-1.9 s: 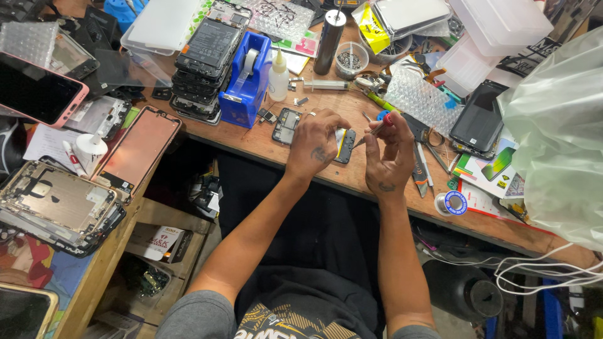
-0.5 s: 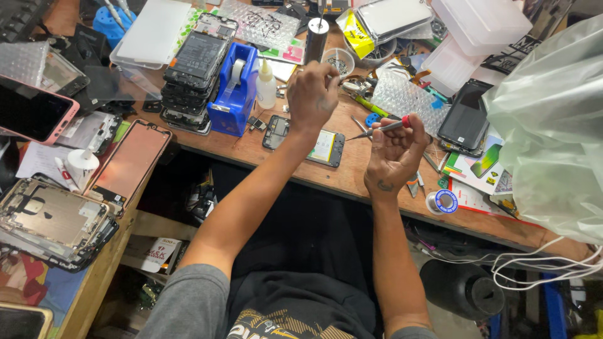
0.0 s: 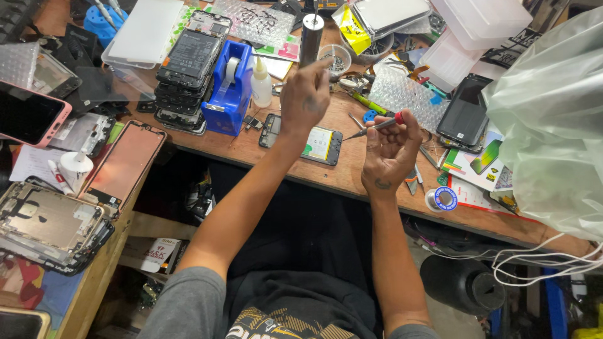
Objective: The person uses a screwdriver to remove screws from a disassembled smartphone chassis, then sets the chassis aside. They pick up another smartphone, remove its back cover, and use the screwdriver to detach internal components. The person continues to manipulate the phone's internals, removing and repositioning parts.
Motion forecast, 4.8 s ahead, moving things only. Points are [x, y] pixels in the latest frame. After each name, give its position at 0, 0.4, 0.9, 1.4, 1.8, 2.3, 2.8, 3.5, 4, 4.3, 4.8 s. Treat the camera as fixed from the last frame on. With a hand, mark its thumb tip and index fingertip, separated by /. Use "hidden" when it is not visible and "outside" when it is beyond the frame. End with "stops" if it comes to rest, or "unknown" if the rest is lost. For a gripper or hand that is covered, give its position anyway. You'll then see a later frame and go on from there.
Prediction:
red-capped precision screwdriver: [376, 127] [358, 134] [355, 139] [353, 139] [351, 142] [350, 141] [351, 140] [353, 145] [355, 139] [356, 139] [363, 140]
left hand: [327, 71]/[333, 58] [332, 131]/[333, 131] [332, 129]/[331, 127] stops
right hand: [370, 132]/[405, 111] [349, 141]/[374, 117] [348, 145]/[369, 120] [346, 146]/[365, 124] [343, 148]/[354, 131] [341, 150]/[351, 131] [339, 147]/[354, 125] [341, 150]/[357, 129] [346, 149]/[366, 123] [346, 150]/[370, 122] [359, 145]/[387, 121]

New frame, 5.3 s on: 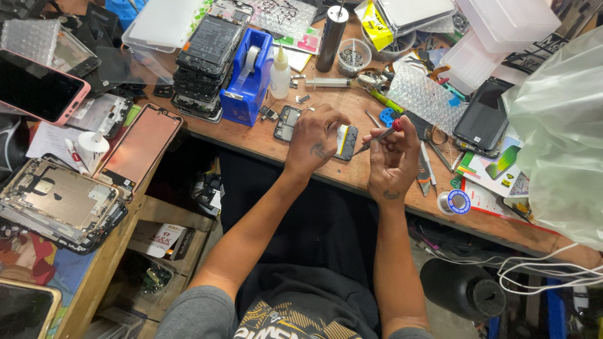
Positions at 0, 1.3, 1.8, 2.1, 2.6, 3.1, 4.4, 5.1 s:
red-capped precision screwdriver: [380, 137] [389, 138] [379, 139] [378, 140] [366, 145] [373, 144] [374, 142] [371, 139]
left hand: [338, 124]/[347, 122] [348, 159]/[349, 155] [335, 165]/[346, 147] [342, 165]/[346, 149] [344, 163]/[344, 149] [346, 161]/[344, 152] [349, 158]/[347, 149] [348, 155]/[348, 144]
right hand: [374, 143]/[405, 117] [384, 143]/[424, 121] [373, 145]/[404, 120] [372, 144]/[404, 121] [355, 149]/[381, 130] [368, 148]/[392, 125] [367, 150]/[392, 126] [361, 145]/[389, 120]

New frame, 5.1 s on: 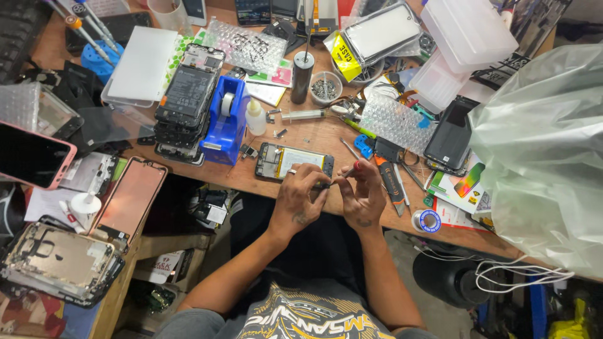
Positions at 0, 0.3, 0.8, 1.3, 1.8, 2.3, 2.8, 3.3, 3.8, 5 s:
red-capped precision screwdriver: [347, 174] [356, 172] [366, 170] [364, 169] [362, 171] [354, 173] [343, 174] [333, 177] stops
left hand: [327, 191]/[326, 181] [326, 191]/[326, 178] [322, 169]/[320, 167] [324, 85]/[326, 79] [311, 161]/[318, 152] [307, 167]/[317, 161] stops
right hand: [339, 178]/[360, 158] [349, 178]/[379, 157] [360, 174]/[397, 155] [357, 174]/[392, 154] [356, 175]/[394, 155] [346, 179]/[379, 159] [333, 182]/[354, 161] [326, 183]/[338, 166] stops

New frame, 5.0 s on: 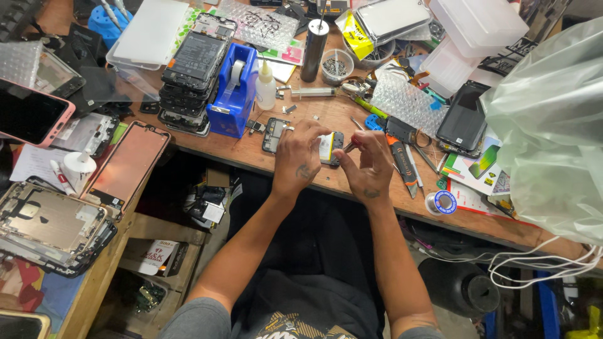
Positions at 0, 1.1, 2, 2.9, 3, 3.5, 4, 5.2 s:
red-capped precision screwdriver: [350, 147] [352, 141] [353, 142] [351, 142] [351, 143] [366, 138] [376, 139] [377, 138]
left hand: [318, 139]/[328, 131] [318, 140]/[327, 133] [318, 140]/[327, 132] [312, 144]/[329, 134] [313, 144]/[329, 135] [321, 152]/[332, 144] [340, 167]/[337, 161] [351, 57]/[345, 64]
right hand: [335, 154]/[353, 134] [343, 152]/[358, 128] [343, 153]/[361, 128] [340, 157]/[367, 124] [336, 158]/[367, 123] [349, 150]/[387, 120] [360, 146]/[406, 121] [362, 143]/[408, 118]

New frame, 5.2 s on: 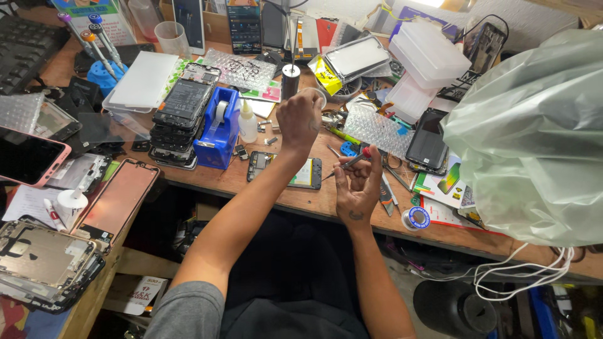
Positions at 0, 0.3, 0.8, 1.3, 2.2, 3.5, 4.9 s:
red-capped precision screwdriver: [350, 164] [352, 162] [340, 158] [316, 154] [307, 155] [335, 153] [336, 156]
opened smartphone chassis with white battery: [285, 170] [285, 170] [284, 170] [282, 172] [284, 173] [288, 178] [302, 168]
small black speaker cover module: [317, 173] [317, 173] [317, 173] [317, 173] [317, 173] [317, 173] [301, 194]
left hand: [321, 96]/[317, 102] [313, 105]/[314, 103] [297, 164]/[302, 156] [298, 164]/[300, 150] [298, 165]/[297, 147] [294, 171]/[299, 166] [307, 175]/[309, 170]
right hand: [337, 169]/[374, 144] [340, 169]/[380, 145] [335, 161]/[336, 157] [316, 163]/[325, 154] [311, 162]/[321, 155] [332, 154]/[332, 146] [325, 202]/[316, 194]

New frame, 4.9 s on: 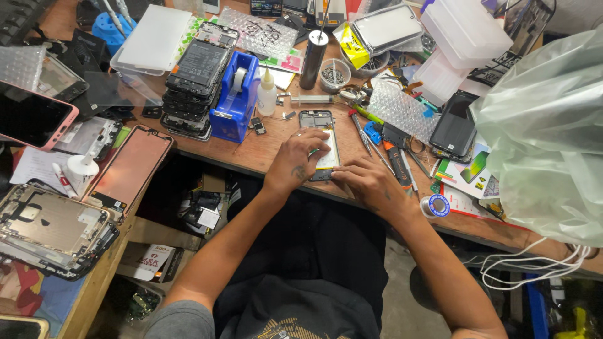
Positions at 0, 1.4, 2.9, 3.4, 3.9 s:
small black speaker cover module: [322, 174] [334, 169] [354, 138] stops
left hand: [323, 152]/[326, 147] [322, 148]/[326, 143] [296, 139]/[304, 134] [308, 141]/[306, 131] [310, 142]/[306, 136]
right hand: [342, 183]/[334, 173] [339, 176]/[334, 160] [360, 151]/[362, 142] [342, 168]/[343, 155] [339, 171]/[334, 159]

